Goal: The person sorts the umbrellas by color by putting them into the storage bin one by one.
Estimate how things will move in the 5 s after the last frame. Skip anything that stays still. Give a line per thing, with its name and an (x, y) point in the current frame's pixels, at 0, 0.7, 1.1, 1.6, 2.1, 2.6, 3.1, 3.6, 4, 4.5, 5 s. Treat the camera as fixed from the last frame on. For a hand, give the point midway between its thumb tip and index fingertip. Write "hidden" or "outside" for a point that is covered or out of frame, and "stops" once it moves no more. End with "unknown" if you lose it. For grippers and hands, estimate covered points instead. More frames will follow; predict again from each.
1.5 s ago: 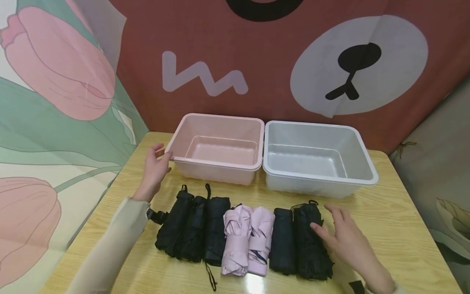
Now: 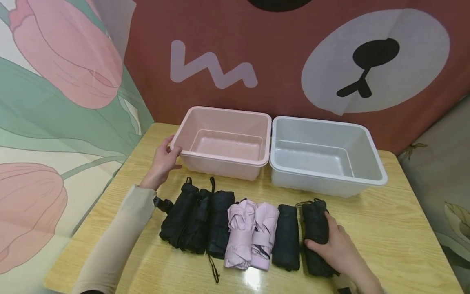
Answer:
black folded umbrella: (317, 237) (335, 211) (342, 189) (332, 165) (309, 147) (284, 138) (277, 137) (271, 133) (269, 131) (265, 131) (263, 131)
right hand: (318, 226) (339, 207) (343, 190) (334, 169) (312, 148) (289, 141) (282, 138) (277, 133) (274, 131) stops

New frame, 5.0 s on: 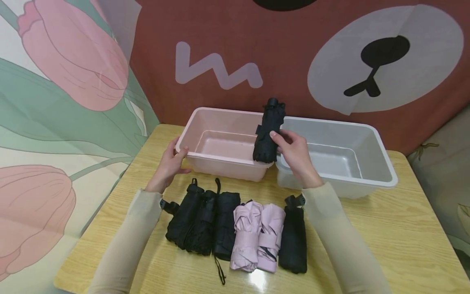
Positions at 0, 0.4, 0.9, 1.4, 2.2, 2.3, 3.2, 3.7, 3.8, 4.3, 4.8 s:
black folded umbrella: (269, 131) (268, 132) (246, 146) stops
slim black folded umbrella: (293, 239) (293, 239) (293, 239) (293, 239) (293, 239) (296, 238) (307, 237) (309, 236) stops
right hand: (277, 130) (276, 131) (290, 135) (324, 140) (304, 207) (301, 213) (304, 223) (303, 227) (304, 228) (307, 228) (309, 226)

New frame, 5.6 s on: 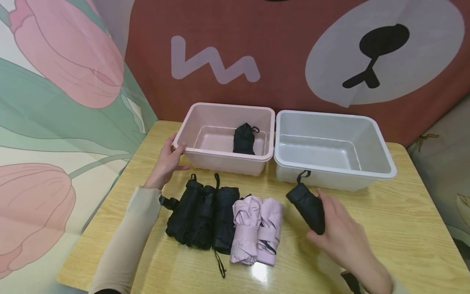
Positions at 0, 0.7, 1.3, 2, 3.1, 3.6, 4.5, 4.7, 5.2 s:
slim black folded umbrella: (310, 209) (319, 189) (324, 161) (309, 134) (256, 128) (250, 125) (232, 128) (214, 140) (214, 140)
right hand: (315, 210) (324, 192) (330, 167) (312, 136) (267, 126) (261, 122) (255, 122) (258, 126) (283, 130)

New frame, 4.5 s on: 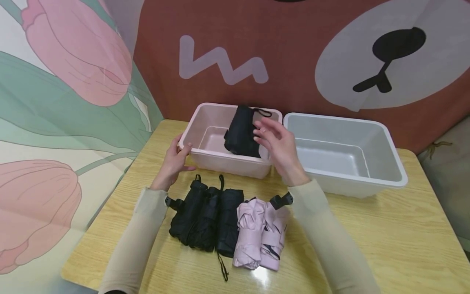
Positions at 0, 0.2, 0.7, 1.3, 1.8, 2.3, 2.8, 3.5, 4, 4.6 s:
slim black folded umbrella: (239, 130) (222, 142) stops
pink folded umbrella with black streaks: (274, 236) (274, 236) (274, 236) (274, 236) (274, 236) (275, 235) (276, 235) (284, 235) stops
right hand: (263, 124) (265, 128) (292, 133) (304, 151) (294, 186) (282, 209) (281, 214) (283, 213) (280, 220) (285, 218)

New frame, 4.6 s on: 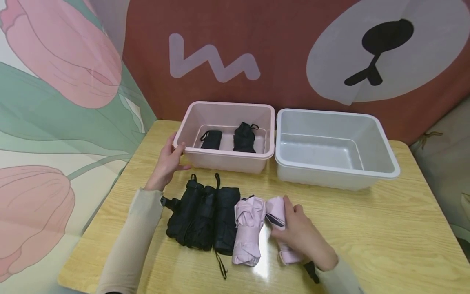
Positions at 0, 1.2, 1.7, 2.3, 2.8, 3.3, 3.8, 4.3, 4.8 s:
pink folded umbrella with black streaks: (283, 230) (314, 196) (334, 174) (338, 156) (336, 145) (327, 139) (315, 135) stops
right hand: (281, 214) (314, 184) (336, 166) (344, 149) (342, 137) (331, 134) (319, 130) stops

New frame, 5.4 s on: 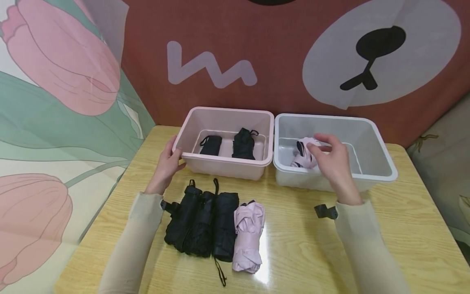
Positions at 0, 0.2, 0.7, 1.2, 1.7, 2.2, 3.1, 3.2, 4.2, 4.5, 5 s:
pink folded umbrella: (248, 237) (248, 237) (248, 237) (248, 237) (248, 237) (248, 238) (248, 238) (248, 238) (254, 229) (261, 218) (276, 204)
right hand: (314, 139) (315, 141) (296, 165) (257, 211) (248, 221) (250, 223) (250, 223) (250, 223) (258, 213) (269, 204) (284, 197)

